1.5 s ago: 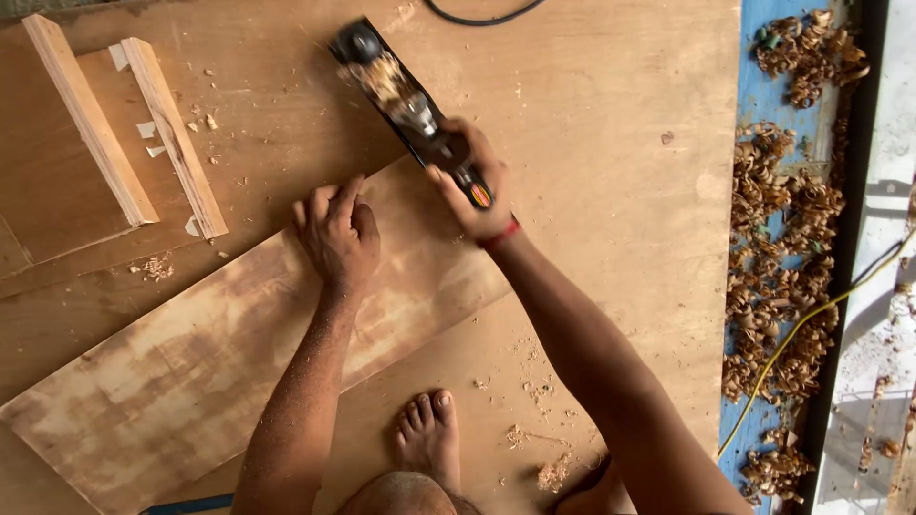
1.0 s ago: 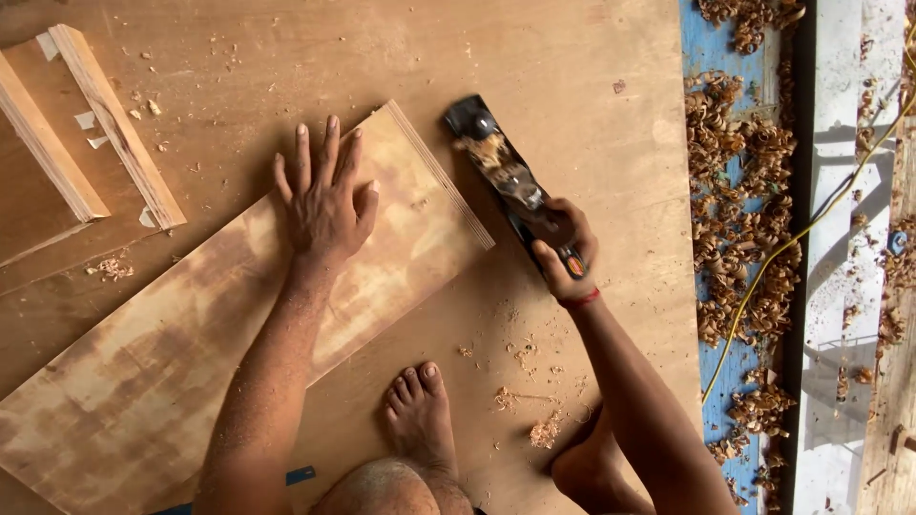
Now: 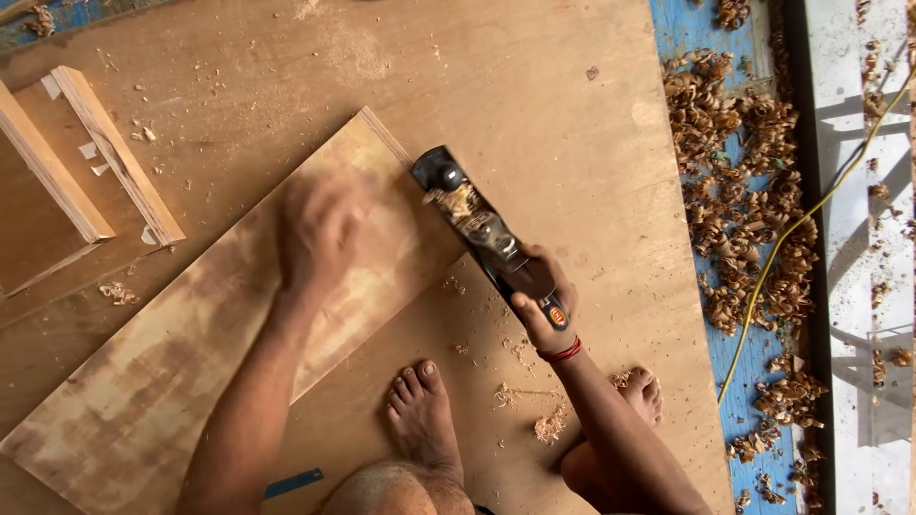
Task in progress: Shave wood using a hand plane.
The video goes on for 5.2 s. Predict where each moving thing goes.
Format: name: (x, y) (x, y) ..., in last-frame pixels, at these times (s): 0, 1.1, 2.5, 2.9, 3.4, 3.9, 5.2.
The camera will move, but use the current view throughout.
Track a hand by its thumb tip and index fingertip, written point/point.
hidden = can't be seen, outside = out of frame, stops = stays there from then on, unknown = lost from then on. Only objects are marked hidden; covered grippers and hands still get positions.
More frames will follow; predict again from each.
black metal hand plane: (488, 233) (380, 163) (497, 198) (564, 250) (554, 227) (546, 208) (555, 246)
pale mottled plywood board: (236, 326) (236, 326) (236, 326) (236, 326) (270, 282) (96, 438) outside
brown plywood board with seam: (32, 215) (32, 215) (32, 215) (32, 215) (32, 215) (32, 215) outside
left hand: (359, 219)/(354, 194) (271, 158)/(266, 142) (276, 147)/(257, 119) (410, 133)/(373, 82) (446, 184)/(444, 179) (280, 373)/(275, 374) outside
right hand: (520, 296)/(531, 245) (411, 210)/(420, 165) (527, 242)/(535, 204) (588, 291)/(601, 255) unknown

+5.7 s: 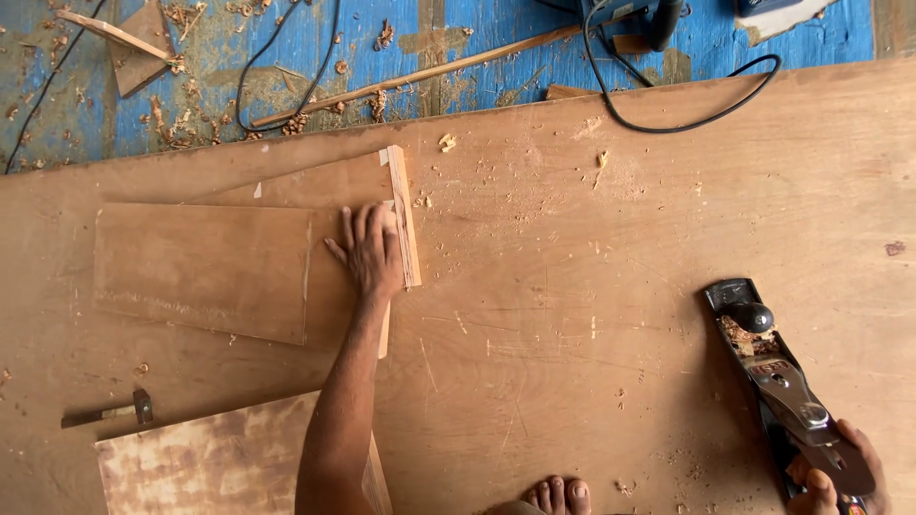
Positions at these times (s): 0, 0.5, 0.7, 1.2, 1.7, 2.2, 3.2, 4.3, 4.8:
black metal hand plane: (783, 391) (811, 422) (819, 432) (815, 420) (792, 402) (786, 415) (818, 443) stops
brown plywood board with seam: (240, 272) (254, 327) (255, 323) (385, 357) (378, 311) (387, 313) (437, 414) (464, 318) (472, 312)
left hand: (391, 229)/(382, 206) (406, 354)/(392, 306) (398, 353)/(394, 303) (606, 353)/(612, 310) (395, 275)/(364, 255) (402, 329)/(356, 329) (448, 459)/(451, 453) (500, 361)/(501, 381) (496, 366)/(505, 376)
right hand: (816, 462)/(844, 439) (822, 468)/(842, 433) (815, 464)/(838, 428) (825, 460)/(840, 424) (781, 470)/(832, 476) (770, 493)/(802, 499) (633, 445)/(638, 407) (680, 281)/(677, 269) (669, 290)/(669, 276)

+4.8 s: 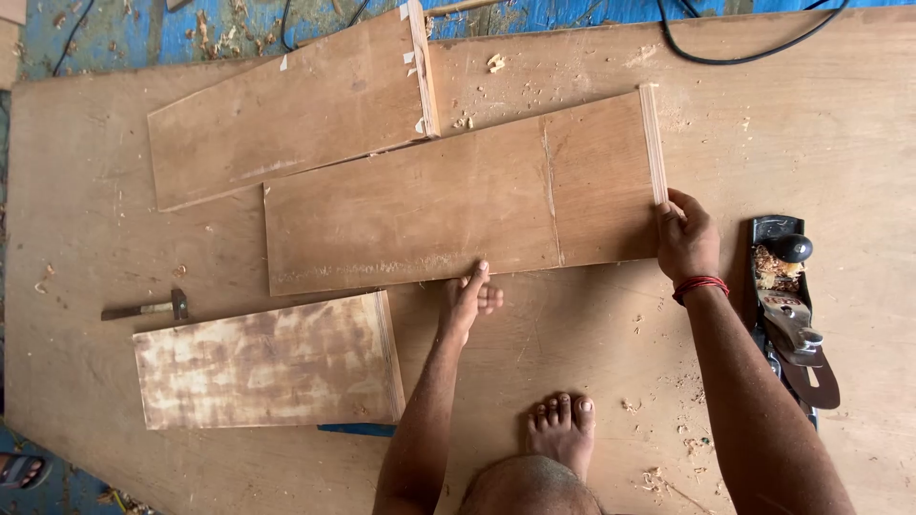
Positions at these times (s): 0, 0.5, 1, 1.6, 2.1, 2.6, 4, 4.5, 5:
black metal hand plane: (784, 318) (784, 318) (784, 318) (830, 351) (758, 298) (698, 261) (688, 202) (667, 90) (693, 283)
left hand: (482, 266)/(491, 282) (492, 301)/(487, 311) (505, 305)/(504, 315) (686, 331)/(705, 268) (623, 196)/(626, 163) (606, 137)/(606, 131) (599, 141)/(600, 135) stops
right hand: (661, 205)/(664, 194) (722, 230)/(739, 205) (855, 393)/(848, 363) (780, 414)/(874, 398) (719, 376)/(768, 350) (677, 350)/(719, 326) (674, 295)/(709, 267) (656, 154)/(688, 132) (682, 386)/(722, 362)

